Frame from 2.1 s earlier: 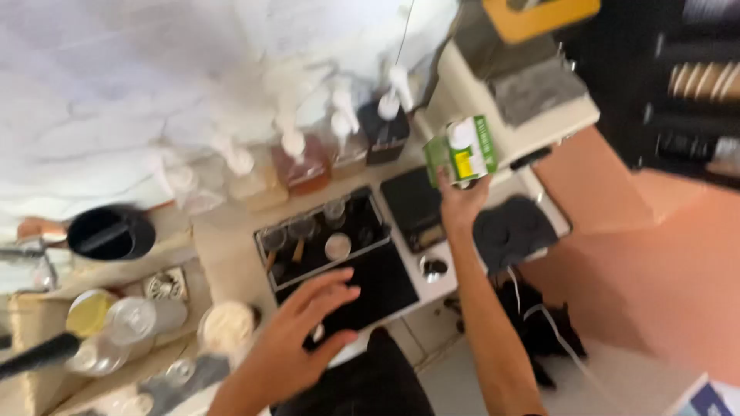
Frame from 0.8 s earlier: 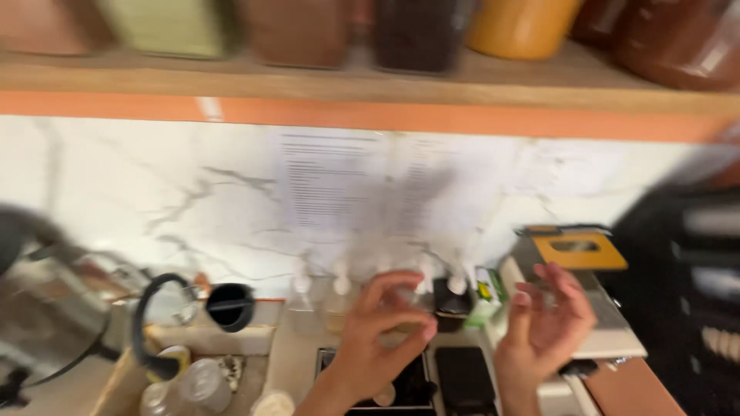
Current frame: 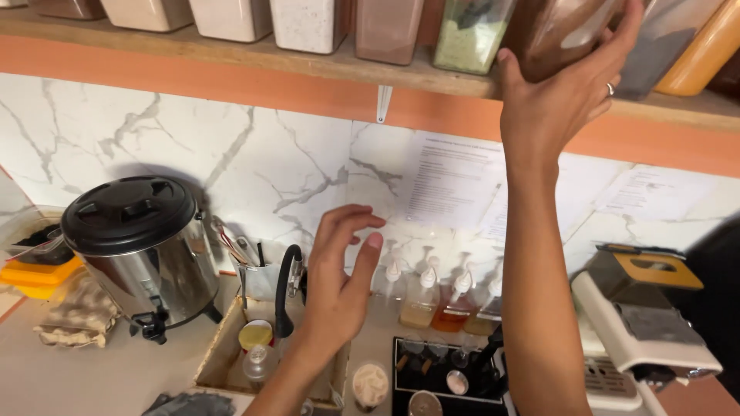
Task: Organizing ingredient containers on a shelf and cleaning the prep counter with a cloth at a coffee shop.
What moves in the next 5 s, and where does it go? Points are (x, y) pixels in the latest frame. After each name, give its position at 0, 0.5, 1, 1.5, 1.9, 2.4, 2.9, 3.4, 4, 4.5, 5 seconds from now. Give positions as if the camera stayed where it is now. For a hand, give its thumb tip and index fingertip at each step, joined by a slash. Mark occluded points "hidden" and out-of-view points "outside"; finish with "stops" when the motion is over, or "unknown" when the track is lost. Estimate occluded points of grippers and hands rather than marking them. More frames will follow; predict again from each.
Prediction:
clear container of cocoa powder: (563, 35) (562, 67) (416, 311) outside outside outside outside outside outside outside outside
dark brown rectangular lid: hidden hidden (472, 294) outside (272, 400) outside outside stops
left hand: (373, 239)/(380, 224) (423, 248)/(432, 240) (364, 302)/(403, 294) outside outside outside outside stops
right hand: (503, 74)/(614, 12) (540, 80)/(588, 50) (382, 388)/(474, 347) outside (257, 402)/(257, 386) outside outside (175, 409)/(179, 403) (205, 405)/(214, 403) (208, 403)/(216, 398) (203, 404)/(211, 395)

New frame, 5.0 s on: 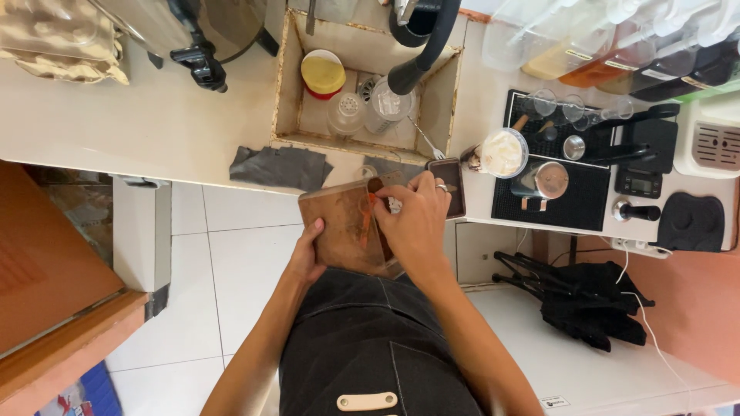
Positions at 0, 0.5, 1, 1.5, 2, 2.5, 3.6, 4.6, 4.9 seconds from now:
clear container of cocoa powder: (349, 226) (352, 225) (354, 223) (356, 221) (352, 218) (367, 218) (442, 205) (434, 199) (435, 198)
orange measuring scoop: (370, 211) (380, 218) (380, 218) (381, 214) (377, 204) (396, 227) (500, 205) (556, 156) (557, 157)
left hand: (318, 221)/(333, 209) (320, 219)/(337, 206) (320, 220)/(336, 207) (323, 221)/(332, 203) (319, 218)/(332, 200) (330, 216)/(346, 207) (410, 196)/(420, 193) (399, 197)/(408, 193) (400, 196)/(410, 192)
right hand: (376, 203)/(381, 192) (384, 200)/(385, 190) (400, 252)/(398, 244) (398, 244)/(398, 235) (402, 231)/(407, 223) (431, 229)/(430, 226) (549, 220)/(543, 218) (590, 172)/(586, 171) (592, 173)/(590, 171)

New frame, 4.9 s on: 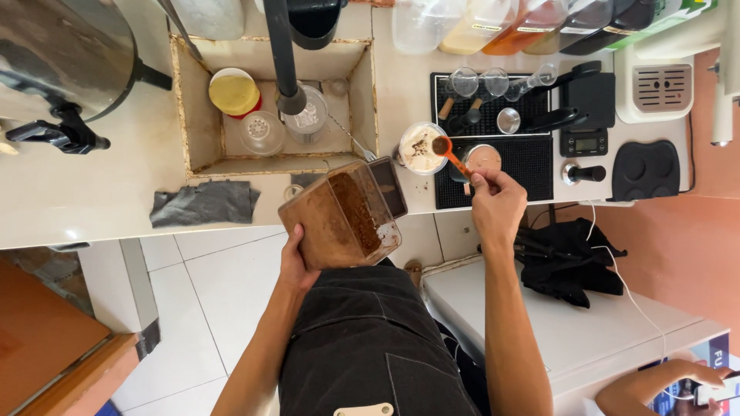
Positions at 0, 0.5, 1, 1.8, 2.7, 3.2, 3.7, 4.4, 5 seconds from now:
clear container of cocoa powder: (340, 217) (340, 217) (338, 217) (338, 216) (340, 214) (339, 213) (321, 218) (288, 248) (323, 224)
dark brown rectangular lid: (388, 187) (388, 187) (388, 187) (388, 187) (388, 187) (388, 187) (388, 187) (388, 178) (437, 164)
orange measuring scoop: (451, 156) (451, 159) (436, 150) (435, 154) (424, 164) (433, 167) (245, 274) (177, 334) (177, 334)
left hand: (297, 226)/(316, 215) (297, 226)/(315, 217) (295, 225)/(313, 215) (295, 225)/(315, 215) (297, 222)/(317, 212) (296, 221)/(317, 212) (279, 223)/(306, 207) (235, 254)/(267, 238) (275, 221)/(311, 213)
right hand: (478, 173)/(477, 170) (481, 174)/(485, 173) (467, 167)/(470, 165) (465, 169)/(466, 166) (460, 175)/(461, 172) (472, 176)/(477, 173) (349, 241)/(347, 235) (365, 212)/(392, 178) (364, 232)/(494, 182)

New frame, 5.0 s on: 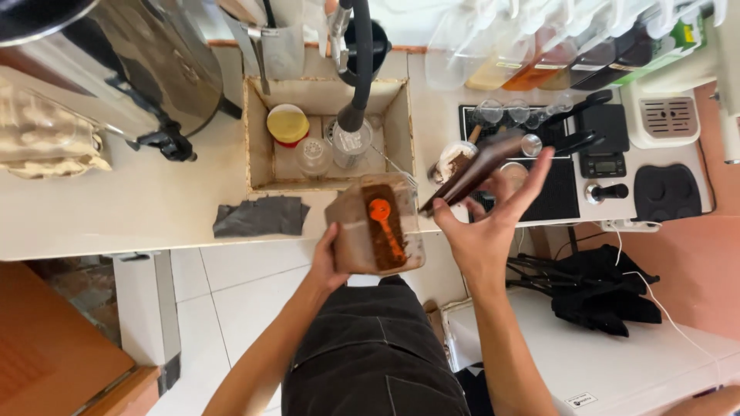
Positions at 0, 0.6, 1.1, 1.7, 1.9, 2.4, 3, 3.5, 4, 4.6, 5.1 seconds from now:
clear container of cocoa powder: (373, 226) (390, 213) (393, 210) (415, 223) (429, 219) (471, 181) (445, 155) (465, 127) stops
dark brown rectangular lid: (474, 172) (423, 209) (423, 207) (438, 215) (441, 214) (456, 184) (440, 160) (465, 127) stops
long twisted metal bar spoon: (399, 169) (399, 169) (399, 169) (399, 169) (399, 169) (399, 169) (399, 169) (399, 169) (397, 150) (458, 167) (491, 123)
chrome faucet lever: (336, 40) (336, 40) (336, 40) (336, 40) hidden hidden hidden hidden hidden hidden (341, 61)
left hand: (334, 222)/(363, 217) (353, 203)/(383, 196) (357, 200)/(390, 194) (369, 217)/(397, 212) (388, 220)/(414, 218) (353, 218)/(349, 213) (324, 141)/(329, 139) (333, 155)/(336, 154) (356, 173)/(360, 172) (331, 128)/(335, 126) (354, 65)/(350, 56)
right hand: (439, 204)/(551, 152) (392, 238)/(456, 222) (411, 253)/(430, 217) (410, 239)/(430, 190) (403, 211)/(419, 162) (400, 204)/(399, 152) (417, 191)/(428, 162) (425, 202)/(424, 189) (411, 194)/(416, 184) (465, 190)/(464, 191) (533, 177)/(537, 167)

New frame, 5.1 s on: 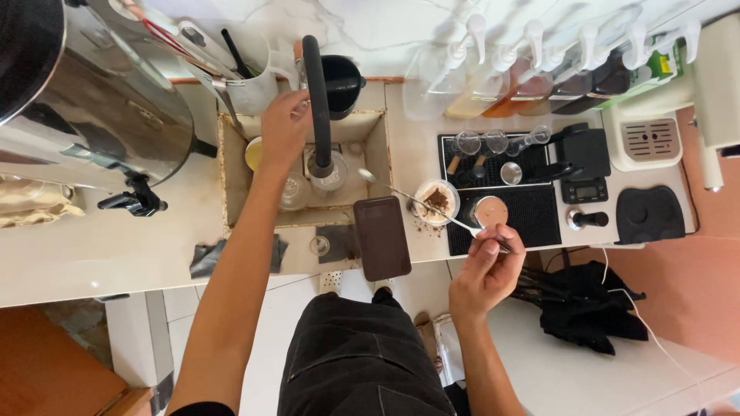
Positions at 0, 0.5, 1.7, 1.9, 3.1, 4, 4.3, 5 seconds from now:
long twisted metal bar spoon: (425, 206) (395, 186) (499, 201) (486, 202) (480, 170) (447, 196) (434, 193) (464, 186)
left hand: (314, 103)/(311, 93) (315, 165)/(317, 160) (275, 127)/(285, 114) (266, 143)/(275, 133) (264, 165)/(276, 160) (267, 169)/(279, 163) stops
right hand: (492, 241)/(498, 229) (465, 204)/(452, 198) (584, 227)/(567, 226) (551, 215)/(534, 215) (557, 147)/(544, 155) (488, 195)/(479, 192) (453, 197)/(442, 193) (525, 195)/(512, 197)

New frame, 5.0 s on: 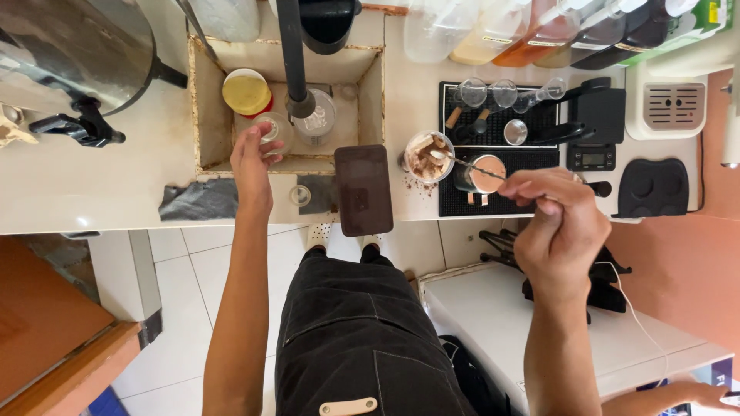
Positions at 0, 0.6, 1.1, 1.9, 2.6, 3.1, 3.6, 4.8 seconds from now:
clear container of cocoa powder: (363, 191) (363, 191) (363, 191) (363, 191) (363, 191) (363, 191) (380, 207) hidden
dark brown rectangular lid: (363, 191) (363, 191) (363, 191) (363, 191) (363, 191) (363, 191) (378, 206) hidden
long twisted metal bar spoon: (476, 169) (460, 155) (455, 154) (475, 159) (529, 163) (318, 157) hidden hidden
left hand: (252, 131)/(266, 125) (255, 132)/(268, 126) (255, 134)/(270, 129) (256, 137)/(270, 132) (258, 143)/(268, 137) (290, 160)/(301, 156) (356, 177)/(350, 150) outside
right hand: (547, 185)/(531, 185) (503, 148)/(493, 150) (496, 141)/(484, 144) (531, 154)/(516, 153) (678, 200)/(639, 194) (383, 210)/(376, 182) (375, 244)/(377, 216) outside

